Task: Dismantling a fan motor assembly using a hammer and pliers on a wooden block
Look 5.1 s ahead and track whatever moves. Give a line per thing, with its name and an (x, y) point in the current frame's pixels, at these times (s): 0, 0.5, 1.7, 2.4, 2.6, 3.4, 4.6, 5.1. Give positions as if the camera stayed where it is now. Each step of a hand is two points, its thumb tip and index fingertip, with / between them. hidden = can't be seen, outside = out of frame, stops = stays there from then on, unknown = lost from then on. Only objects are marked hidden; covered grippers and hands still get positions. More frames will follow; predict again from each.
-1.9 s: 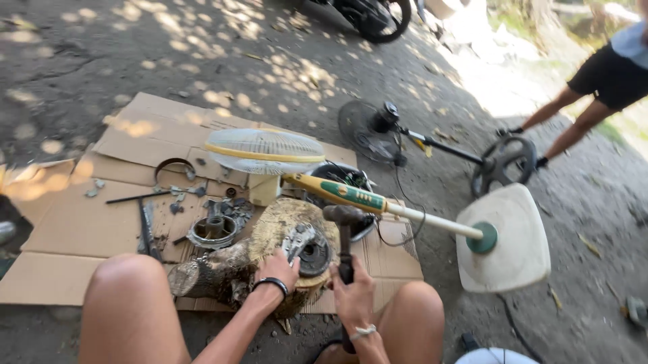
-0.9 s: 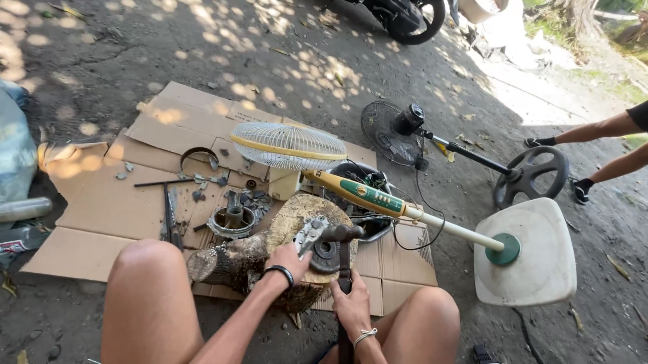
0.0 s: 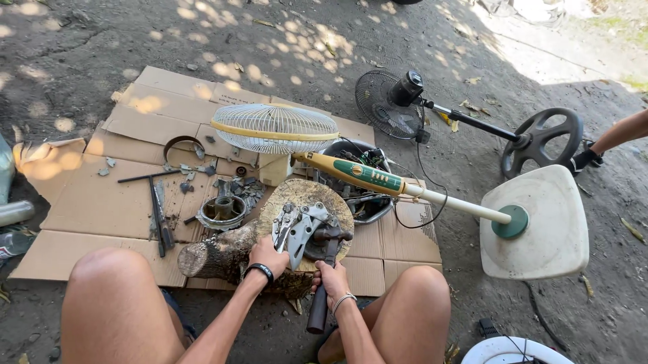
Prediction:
hammer: (326, 268) (329, 270) (326, 275) (321, 290) (331, 284) (348, 265) (337, 262) (337, 262)
locking pliers: (282, 231) (293, 231) (301, 237) (300, 237) (307, 243) (310, 242) (297, 235) (295, 232)
grey cast metal housing piece: (305, 231) (324, 226) (330, 235) (329, 241) (328, 240) (324, 235) (317, 226) (316, 226)
left hand: (280, 254)/(278, 252) (289, 260)/(290, 255) (287, 265)/(289, 262) (284, 261)/(283, 260) (285, 267)/(290, 267) (294, 267)/(291, 259) (284, 255)/(278, 253) (280, 248)/(273, 246)
right hand: (319, 263)/(320, 263) (322, 263)/(324, 264) (317, 269)/(317, 274) (320, 277)/(321, 278) (333, 275)/(335, 275) (339, 266)/(342, 266) (326, 266)/(331, 265) (326, 267)/(331, 266)

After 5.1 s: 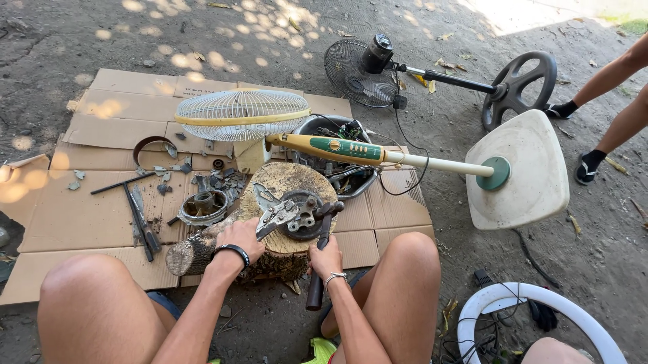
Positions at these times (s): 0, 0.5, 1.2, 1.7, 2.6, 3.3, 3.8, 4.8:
grey cast metal housing piece: (296, 210) (255, 229) (238, 226) (242, 234) (280, 224) (282, 223) (277, 223) (264, 225)
left hand: (261, 238)/(255, 237) (260, 240)/(257, 235) (266, 243)/(260, 238) (263, 242)/(258, 238) (261, 246)/(258, 246) (246, 242)/(252, 232) (248, 240)/(257, 232) (250, 229)/(261, 229)
right hand: (311, 249)/(316, 247) (317, 245)/(318, 252) (319, 239)/(324, 244) (314, 239)/(320, 235) (313, 241)/(321, 234) (313, 241)/(321, 236) (315, 240)/(319, 240) (318, 239)/(327, 232)

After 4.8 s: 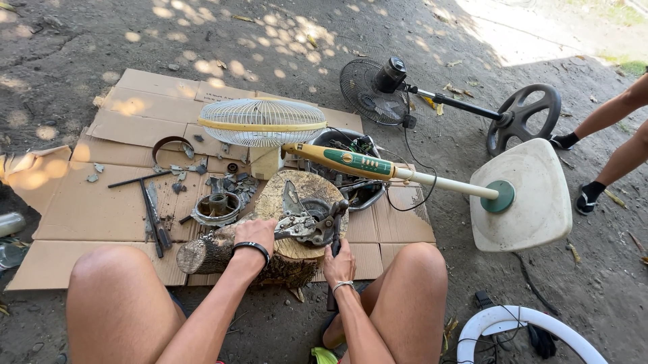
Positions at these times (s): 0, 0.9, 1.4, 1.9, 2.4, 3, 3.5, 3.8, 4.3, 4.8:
hammer: (336, 241) (325, 245) (320, 247) (319, 244) (322, 243) (354, 229) (315, 263) (327, 259) (338, 255) (315, 251)
locking pliers: (292, 227) (288, 224) (288, 226) (285, 227) (287, 226) (287, 225) (286, 226) (287, 225) (287, 221) (257, 185)
grey cast metal housing piece: (307, 220) (272, 214) (273, 215) (279, 216) (288, 208) (248, 202) (304, 182) stops
left hand: (261, 231)/(272, 232) (266, 228)/(266, 231) (266, 226)/(265, 231) (261, 231)/(268, 229) (263, 231)/(267, 228) (264, 227)/(264, 231) (263, 228)/(260, 230) (262, 234)/(262, 234) (261, 240)/(263, 230) (235, 212)/(239, 211)
right hand: (326, 247)/(335, 240) (318, 259)/(325, 255) (316, 259)/(319, 266) (313, 257)/(314, 260) (314, 255)/(315, 260) (333, 253)/(331, 254) (310, 279)/(313, 282) (317, 268)/(313, 275) (331, 259)/(338, 262) (308, 264)/(322, 251)

